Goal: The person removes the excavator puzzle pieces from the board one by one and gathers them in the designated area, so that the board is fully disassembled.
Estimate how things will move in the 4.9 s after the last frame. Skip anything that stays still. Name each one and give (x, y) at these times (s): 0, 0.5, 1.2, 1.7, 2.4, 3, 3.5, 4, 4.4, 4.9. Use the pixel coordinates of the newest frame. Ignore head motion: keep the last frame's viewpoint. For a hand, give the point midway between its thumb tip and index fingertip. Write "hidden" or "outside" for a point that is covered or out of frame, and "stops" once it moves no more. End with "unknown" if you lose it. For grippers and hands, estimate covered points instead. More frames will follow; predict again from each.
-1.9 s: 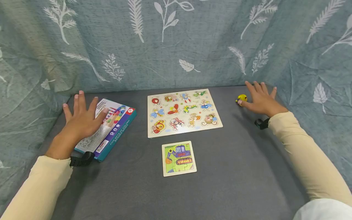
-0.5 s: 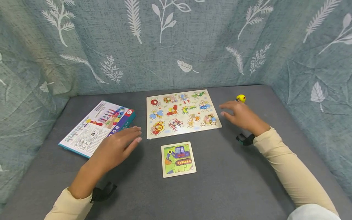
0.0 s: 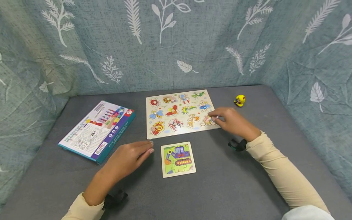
left hand: (148, 148) (162, 162) (165, 169) (169, 169) stops
right hand: (202, 117) (192, 125) (183, 133) (179, 136) (170, 144) (164, 147) (161, 148) stops

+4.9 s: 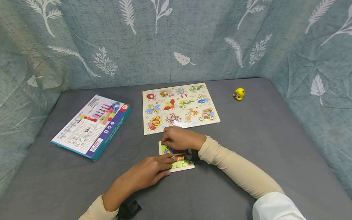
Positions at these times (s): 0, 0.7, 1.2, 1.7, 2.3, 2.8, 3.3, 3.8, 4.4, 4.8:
green corner puzzle piece with excavator arm: (164, 148) (164, 148) (165, 147) (165, 147) (167, 147) (170, 144) (174, 142) (180, 139) (189, 138) (194, 138)
right hand: (157, 142) (156, 141) (156, 142) (159, 143) (161, 142) (163, 139) (165, 136) (172, 134) (181, 132) (185, 132)

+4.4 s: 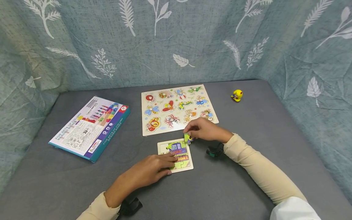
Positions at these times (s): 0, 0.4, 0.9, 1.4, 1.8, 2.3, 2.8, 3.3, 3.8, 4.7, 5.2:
green corner puzzle piece with excavator arm: (188, 139) (193, 139) (196, 140) stops
right hand: (179, 133) (184, 134) (187, 135) (186, 134) (184, 132) (176, 136) (169, 140) (166, 142) (161, 144) (160, 147) (163, 144)

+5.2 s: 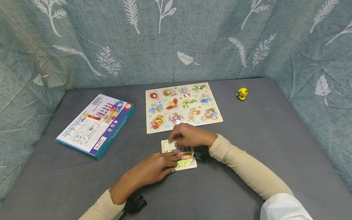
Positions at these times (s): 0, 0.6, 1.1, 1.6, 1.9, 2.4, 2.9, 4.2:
green and purple edge puzzle piece: (178, 141) (184, 140) (185, 140) (184, 141) (183, 142) (183, 142) (186, 141) (203, 134)
right hand: (166, 142) (172, 144) (174, 143) (175, 142) (175, 141) (175, 140) (179, 137) (193, 133)

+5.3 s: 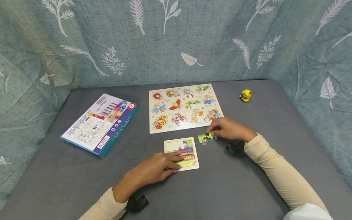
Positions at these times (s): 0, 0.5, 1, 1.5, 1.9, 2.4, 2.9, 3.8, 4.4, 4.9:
left hand: (173, 168) (174, 167) (175, 164) (177, 163) (178, 163) (181, 163) (181, 163) (181, 163) (181, 163) (178, 166)
right hand: (202, 133) (202, 132) (199, 131) (190, 134) (185, 138) (181, 140) (178, 143) (177, 142) stops

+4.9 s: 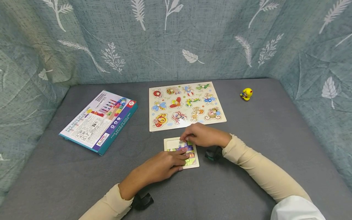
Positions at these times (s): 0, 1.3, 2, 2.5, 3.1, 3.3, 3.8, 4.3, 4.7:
green corner puzzle piece with purple cab: (189, 144) (189, 144) (189, 144) (188, 142) (188, 141) (190, 139) (197, 137) (205, 133) (209, 132)
right hand: (177, 139) (175, 142) (177, 138) (179, 139) (179, 139) (181, 136) (186, 133) (195, 129) (199, 130)

